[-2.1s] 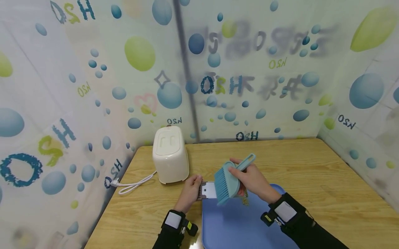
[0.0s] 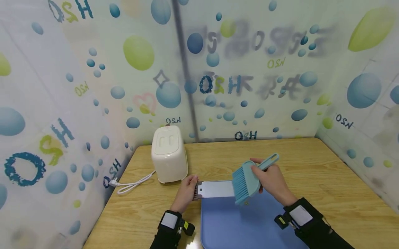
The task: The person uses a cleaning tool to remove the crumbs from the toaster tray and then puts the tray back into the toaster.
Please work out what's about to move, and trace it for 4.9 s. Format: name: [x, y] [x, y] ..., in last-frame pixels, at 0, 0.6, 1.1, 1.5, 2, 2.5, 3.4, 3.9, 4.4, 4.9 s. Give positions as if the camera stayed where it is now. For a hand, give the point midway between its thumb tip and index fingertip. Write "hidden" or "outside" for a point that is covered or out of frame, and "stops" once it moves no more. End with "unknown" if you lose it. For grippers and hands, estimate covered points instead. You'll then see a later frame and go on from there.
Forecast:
light blue hand brush: [249, 179] [255, 178] [251, 170] [233, 169] [220, 177] [220, 180] [228, 181] [235, 181] [242, 180] [250, 180]
metal toaster crumb tray: [218, 190] [218, 189] [219, 189] [215, 189] [231, 191] [233, 193] [210, 190] [215, 190] stops
right hand: [256, 162] [262, 163] [258, 153] [239, 153] [224, 163] [224, 167] [234, 167] [241, 165] [248, 164] [256, 164]

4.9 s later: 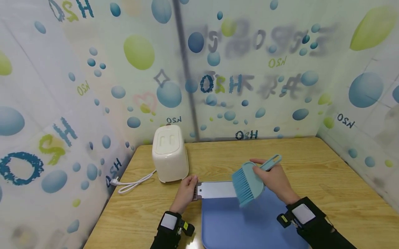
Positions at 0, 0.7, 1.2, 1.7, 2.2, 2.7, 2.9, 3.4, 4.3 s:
light blue hand brush: [251, 180] [257, 177] [244, 168] [224, 175] [219, 180] [221, 181] [223, 181] [228, 181] [237, 180]
metal toaster crumb tray: [218, 190] [217, 190] [219, 189] [232, 190] [231, 192] [231, 194] [231, 192] [211, 190] [219, 190]
right hand: [257, 164] [263, 160] [248, 152] [227, 160] [224, 167] [227, 170] [229, 170] [236, 169] [245, 167]

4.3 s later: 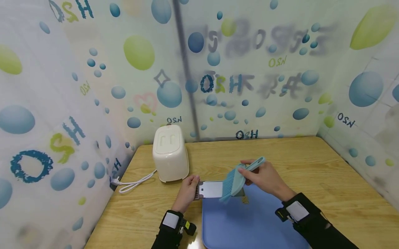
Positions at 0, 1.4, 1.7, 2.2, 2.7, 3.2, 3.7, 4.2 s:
light blue hand brush: [237, 180] [246, 178] [247, 179] [248, 181] [248, 175] [236, 171] [220, 178] [218, 181]
metal toaster crumb tray: [219, 190] [218, 188] [217, 188] [217, 188] [217, 188] [217, 189] [229, 189] [229, 190]
right hand: [245, 167] [258, 172] [261, 174] [259, 174] [261, 168] [244, 157] [226, 164] [223, 167]

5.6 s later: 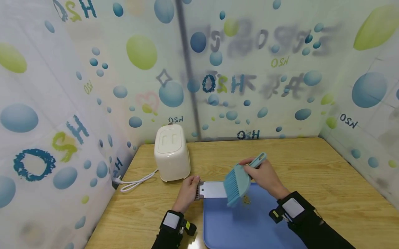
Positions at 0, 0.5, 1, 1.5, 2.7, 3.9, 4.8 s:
light blue hand brush: [241, 181] [246, 181] [252, 181] [255, 179] [220, 183] [228, 185] [235, 185]
metal toaster crumb tray: [219, 190] [219, 191] [219, 191] [219, 191] [231, 191] [209, 190] [214, 190]
right hand: [246, 165] [252, 165] [259, 165] [262, 162] [225, 170] [232, 174] [241, 172]

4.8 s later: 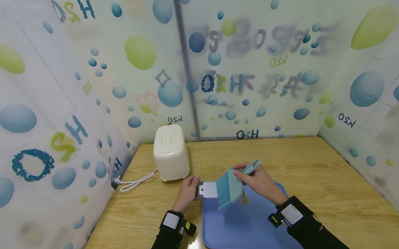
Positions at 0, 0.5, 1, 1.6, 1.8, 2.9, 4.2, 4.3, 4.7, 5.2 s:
light blue hand brush: [233, 185] [239, 184] [245, 183] [253, 182] [255, 182] [225, 177] [223, 185] [224, 185] [227, 185] [233, 185]
metal toaster crumb tray: [213, 190] [217, 190] [219, 189] [218, 189] [218, 190] [232, 191] [235, 192] [236, 192] [207, 190] [212, 190]
right hand: [239, 171] [245, 170] [252, 168] [261, 166] [262, 166] [230, 165] [228, 174] [229, 174] [233, 173] [239, 173]

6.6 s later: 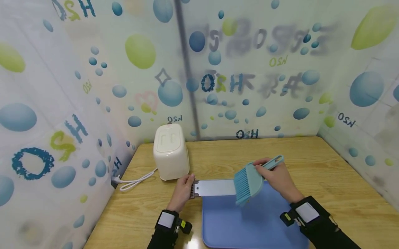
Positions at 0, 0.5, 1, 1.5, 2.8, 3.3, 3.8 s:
light blue hand brush: [252, 181] [255, 176] [236, 170] [220, 175] [226, 182] [232, 182] [237, 182]
metal toaster crumb tray: [215, 187] [215, 187] [213, 187] [229, 188] [206, 187] [209, 188] [214, 188]
right hand: [259, 165] [263, 160] [245, 157] [227, 165] [233, 171] [238, 171] [243, 169]

